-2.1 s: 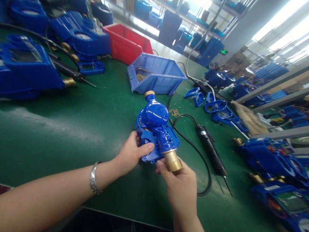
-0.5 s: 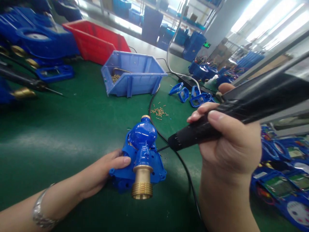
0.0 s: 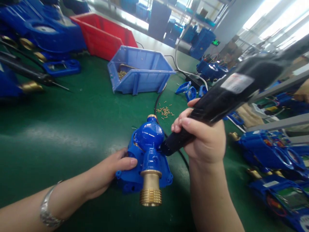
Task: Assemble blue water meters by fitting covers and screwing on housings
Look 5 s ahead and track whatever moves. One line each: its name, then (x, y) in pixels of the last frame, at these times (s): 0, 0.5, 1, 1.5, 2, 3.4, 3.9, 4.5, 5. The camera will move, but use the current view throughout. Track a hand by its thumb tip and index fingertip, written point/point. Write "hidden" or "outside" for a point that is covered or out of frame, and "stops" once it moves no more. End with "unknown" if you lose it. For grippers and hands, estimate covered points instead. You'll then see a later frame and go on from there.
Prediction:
blue water meter with fitted cover: (146, 160) (148, 161) (147, 161) (144, 161) (143, 162) (136, 168) (143, 164) (144, 162) (146, 158)
right hand: (180, 120)/(189, 104) (180, 127)/(189, 115) (207, 130)/(222, 103) unknown

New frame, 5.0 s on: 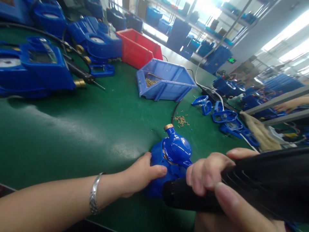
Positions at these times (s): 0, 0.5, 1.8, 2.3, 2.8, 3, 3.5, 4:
blue water meter with fitted cover: (170, 161) (174, 167) (180, 177) (180, 177) (183, 181) (180, 181) (179, 180) (177, 179)
black electric screwdriver: (246, 186) (282, 197) hidden hidden hidden outside (268, 151) (259, 150)
left hand: (170, 169)/(165, 157) (175, 175)/(173, 164) (171, 133)/(172, 131) (175, 167)/(175, 171) (174, 166)/(167, 149) (182, 186)/(173, 163) stops
right hand: (216, 177)/(234, 155) (219, 187)/(238, 157) unknown

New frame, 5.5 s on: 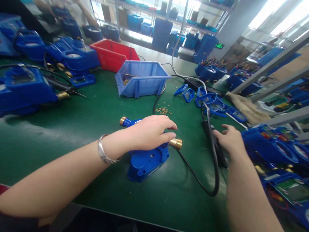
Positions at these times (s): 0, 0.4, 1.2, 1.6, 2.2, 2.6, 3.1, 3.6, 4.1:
blue water meter with fitted cover: (149, 153) (146, 155) (147, 158) (149, 158) (155, 158) (157, 163) (167, 168) (164, 165) (144, 156)
left hand: (176, 134)/(176, 132) (183, 151)/(174, 145) (126, 136)/(132, 133) (138, 146)/(143, 141) (155, 148)/(158, 144) (172, 184)/(169, 144) (123, 179)/(126, 178) (150, 172)/(160, 161) (145, 152)/(147, 145)
right hand: (214, 131)/(219, 127) (176, 176)/(168, 163) (158, 152)/(152, 137) (160, 147)/(153, 138) (166, 142)/(157, 137) (169, 149)/(163, 144) (183, 153)/(170, 146) unknown

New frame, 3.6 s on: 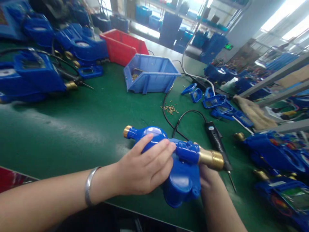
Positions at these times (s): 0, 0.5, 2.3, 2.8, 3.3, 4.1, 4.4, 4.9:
blue water meter with fitted cover: (176, 164) (155, 154) (155, 149) (154, 149) (154, 153) (156, 154) stops
left hand: (161, 170)/(172, 160) (156, 149)/(156, 142) (150, 179)/(155, 154) (150, 178)/(149, 154) (154, 134)/(154, 128) (159, 137)/(160, 132) (159, 139)/(160, 133) (158, 142)/(156, 128)

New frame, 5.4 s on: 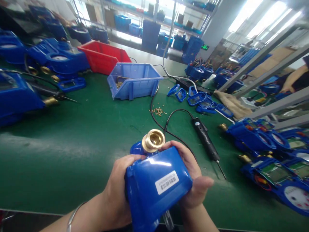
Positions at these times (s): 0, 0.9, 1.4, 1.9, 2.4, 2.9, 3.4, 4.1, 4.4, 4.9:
blue water meter with fitted cover: (155, 180) (172, 177) (174, 166) (102, 142) (89, 144) (95, 142) (95, 143) (93, 144) (95, 143) (92, 144)
blue water meter with fitted cover: (15, 100) (15, 100) (15, 100) (15, 100) (15, 100) (15, 100) (15, 100) outside outside outside
black cable of second screwdriver: (31, 75) (31, 75) (31, 75) (31, 75) (31, 75) outside (70, 59) (49, 63) stops
left hand: (150, 200)/(137, 157) (156, 199)/(155, 187) (163, 183)/(157, 143) (101, 137)/(107, 137) outside outside (80, 71)/(81, 65) (46, 103)/(54, 79) (29, 99)/(22, 95) outside
right hand: (212, 179)/(173, 144) (196, 160)/(182, 152) (192, 133)/(177, 133) (108, 143)/(120, 124) (90, 141)/(113, 126) (97, 141)/(118, 131) (99, 144)/(119, 132) (97, 143)/(116, 130) stops

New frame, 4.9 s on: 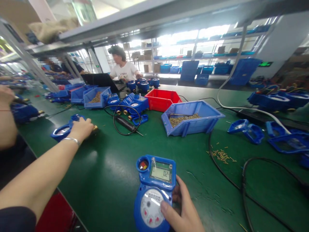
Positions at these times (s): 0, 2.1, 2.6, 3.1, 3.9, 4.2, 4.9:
blue water meter with fitted cover: (154, 193) hidden hidden hidden hidden (145, 144) (145, 144)
blue plastic cover frame: (290, 143) (290, 143) (290, 143) (290, 143) (290, 143) (291, 145) outside

